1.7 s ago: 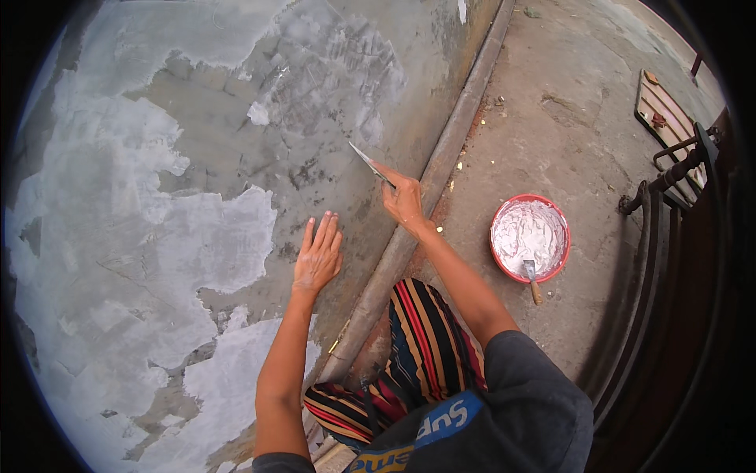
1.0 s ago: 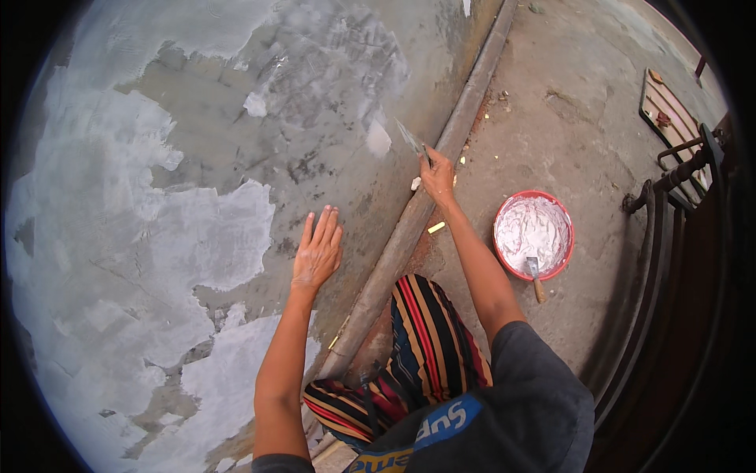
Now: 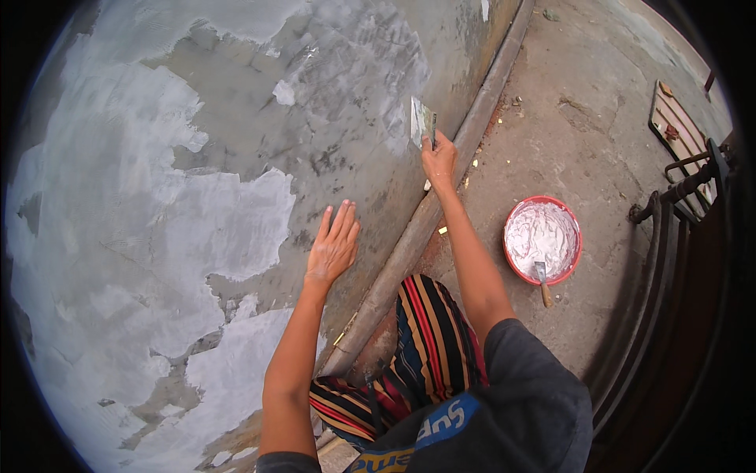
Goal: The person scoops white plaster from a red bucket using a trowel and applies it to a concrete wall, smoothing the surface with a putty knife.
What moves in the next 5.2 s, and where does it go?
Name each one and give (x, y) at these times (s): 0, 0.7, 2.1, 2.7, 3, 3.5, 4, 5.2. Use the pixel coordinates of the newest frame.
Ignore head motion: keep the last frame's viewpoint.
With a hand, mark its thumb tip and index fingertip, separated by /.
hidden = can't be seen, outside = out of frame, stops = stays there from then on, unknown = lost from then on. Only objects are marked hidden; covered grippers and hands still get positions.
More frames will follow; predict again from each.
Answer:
wide rectangular metal scraper: (422, 123) (387, 132) (264, 116) (274, 107) (303, 27) (294, 122) (277, 116) (351, 122)
left hand: (352, 239)/(352, 221) (344, 264)/(341, 237) (390, 314)/(381, 281) (366, 369)/(350, 348) (348, 372)/(326, 357) (296, 405)/(272, 403) (315, 378)/(292, 374) (354, 393)/(339, 384)
right hand: (427, 142)/(427, 137) (387, 153)/(388, 136) (284, 149)/(260, 120) (306, 123)/(278, 99) (324, 49)/(303, 15) (306, 143)/(290, 110) (326, 139)/(285, 111) (357, 154)/(359, 126)

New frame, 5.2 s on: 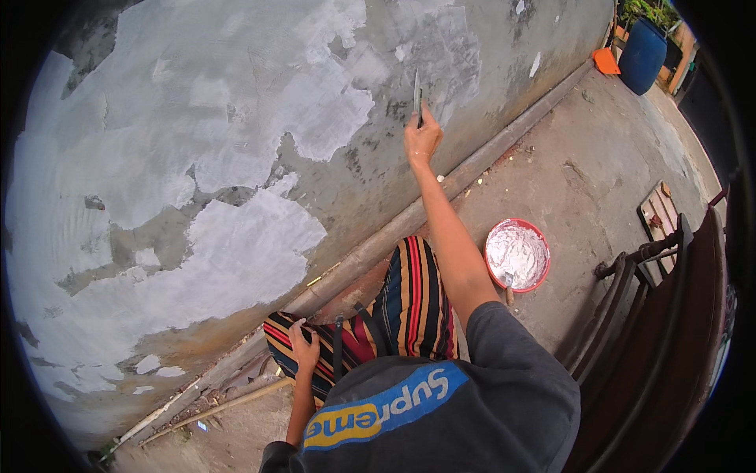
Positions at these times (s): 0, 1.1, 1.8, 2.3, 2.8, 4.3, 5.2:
wide rectangular metal scraper: (418, 97) (379, 121) (437, 127) (444, 138) (420, 149) (396, 130) (415, 114)
left hand: (313, 335)/(302, 321) (319, 332)/(311, 317) (282, 322)/(267, 309) (362, 281)/(364, 268) (378, 277)/(380, 265) (367, 307)/(362, 293) (356, 322)/(350, 307)
right hand: (413, 120)/(422, 103) (390, 136)/(392, 115) (422, 144)/(436, 128) (437, 150)/(438, 144) (428, 163)/(425, 146) (391, 147)/(402, 121) (406, 135)/(419, 110)

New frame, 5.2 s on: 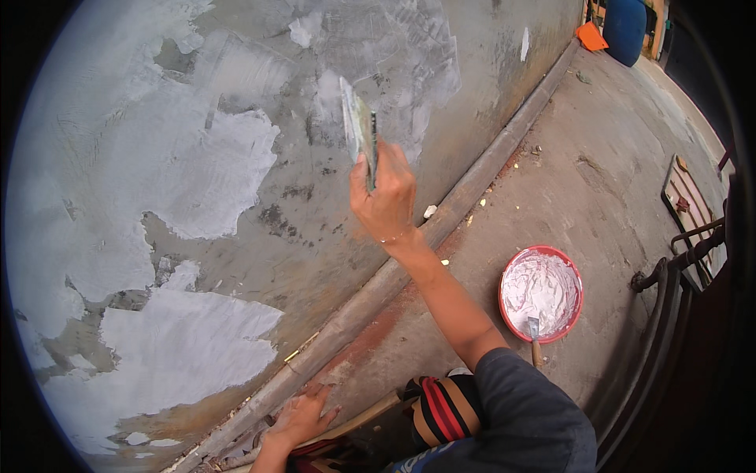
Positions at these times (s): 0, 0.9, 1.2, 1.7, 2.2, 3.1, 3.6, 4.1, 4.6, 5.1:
wide rectangular metal scraper: (359, 130) (408, 157) (383, 152) (421, 138) (409, 131) (368, 163) (383, 147) (382, 138) (375, 152) (390, 150)
right hand: (351, 167)/(362, 123) (397, 189)/(404, 161) (376, 175)/(390, 144) (417, 165)/(421, 143) (409, 152)/(411, 134) (392, 179)/(374, 157) (417, 163)/(389, 139) (414, 159)/(390, 131) (399, 179)/(378, 148) (399, 182)/(395, 146)

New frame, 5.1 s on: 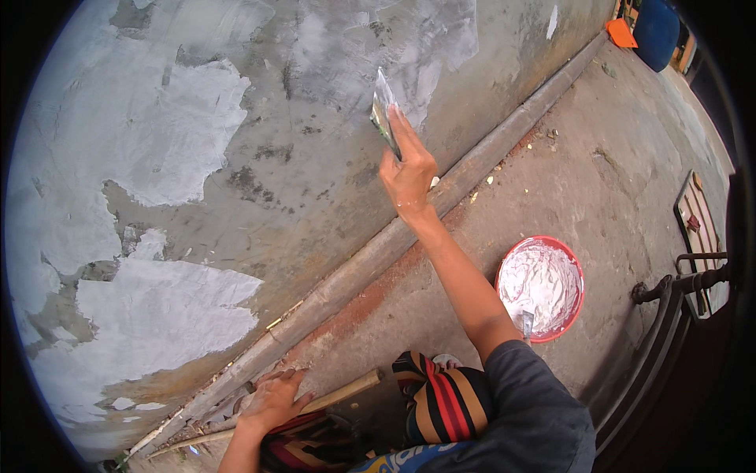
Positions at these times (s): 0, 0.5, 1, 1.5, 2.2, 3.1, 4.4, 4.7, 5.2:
wide rectangular metal scraper: (385, 111) (374, 221) (412, 257) (429, 275) (450, 300) (497, 295) (493, 297) (488, 291) (488, 301)
narrow putty knife with wooden handle: (526, 330) (526, 330) (526, 330) (526, 330) (539, 326) (508, 317) (539, 307) (541, 314) (531, 314)
left hand: (314, 394)/(303, 370) (318, 385)/(314, 365) (407, 312)/(397, 284) (411, 293)/(425, 290) (435, 312)/(439, 317) (489, 311)/(493, 305) (477, 308)/(484, 300) (473, 302)/(479, 295) (475, 309)/(480, 301)
right hand: (394, 148)/(391, 107) (379, 239)/(373, 227) (408, 273)/(401, 267) (453, 315)/(457, 312) (548, 333)/(543, 332) (520, 324)/(515, 318) (543, 317)/(543, 310) (544, 324)/(546, 316) (534, 323)/(535, 314)

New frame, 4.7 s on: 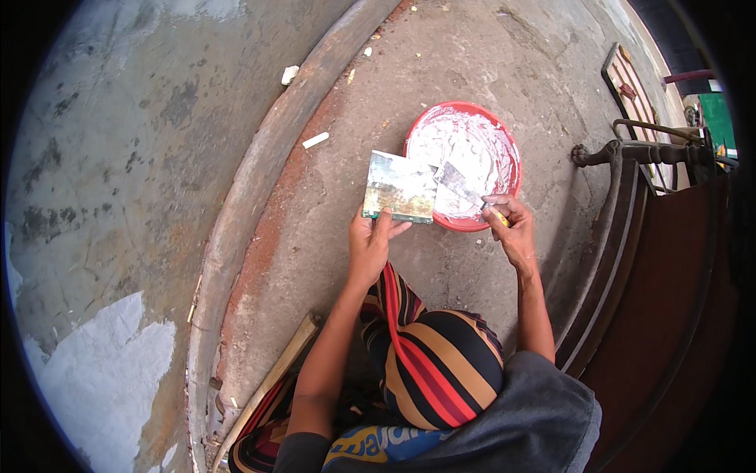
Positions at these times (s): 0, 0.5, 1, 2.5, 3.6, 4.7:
wide rectangular metal scraper: (400, 187) (404, 199) (398, 195) (393, 194) (401, 199) (371, 182)
narrow putty knife with wooden handle: (477, 200) (464, 202) (466, 198) (448, 214) (439, 199) (499, 187)
left hand: (385, 207)/(390, 194) (390, 214)/(394, 201) (384, 209)/(388, 194) (382, 211)/(385, 199) (390, 220)/(392, 204) (359, 209)/(362, 197)
right hand: (485, 211)/(484, 200) (472, 212)/(470, 201) (469, 206)/(468, 196) (455, 218)/(452, 208) (445, 203)/(442, 195) (506, 204)/(507, 190)

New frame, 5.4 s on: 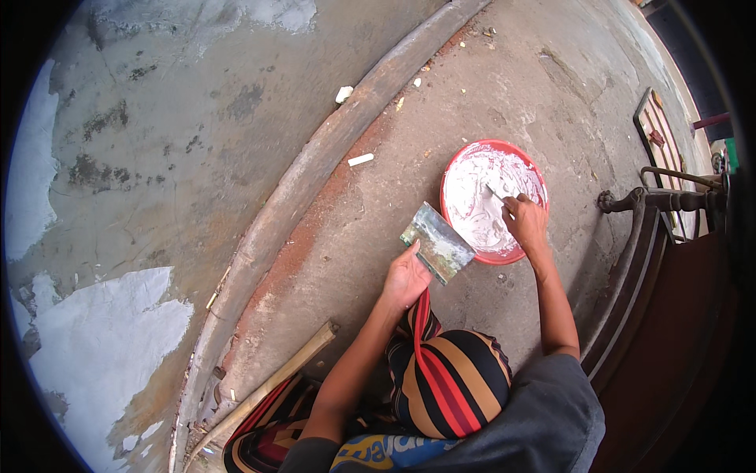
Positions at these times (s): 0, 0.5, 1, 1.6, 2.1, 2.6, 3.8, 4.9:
wide rectangular metal scraper: (437, 242) (447, 245) (423, 239) (449, 230) (455, 227) (389, 185) (448, 210) (427, 200)
narrow putty knife with wooden handle: (503, 202) (493, 216) (489, 211) (484, 207) (487, 205) (529, 230) (530, 253) (520, 255)
left hand: (413, 240)/(431, 233) (422, 240)/(442, 231) (401, 236)/(422, 229) (432, 229)/(450, 225) (437, 224)/(455, 220) (373, 185)/(380, 172) (424, 195)/(445, 170) (401, 195)/(422, 170)
right hand: (505, 210)/(507, 206) (494, 219)/(493, 211) (494, 214)/(493, 213) (490, 213)/(493, 204) (489, 208)/(490, 207) (533, 211)/(527, 203) (547, 277)/(545, 265) (537, 286)/(524, 260)

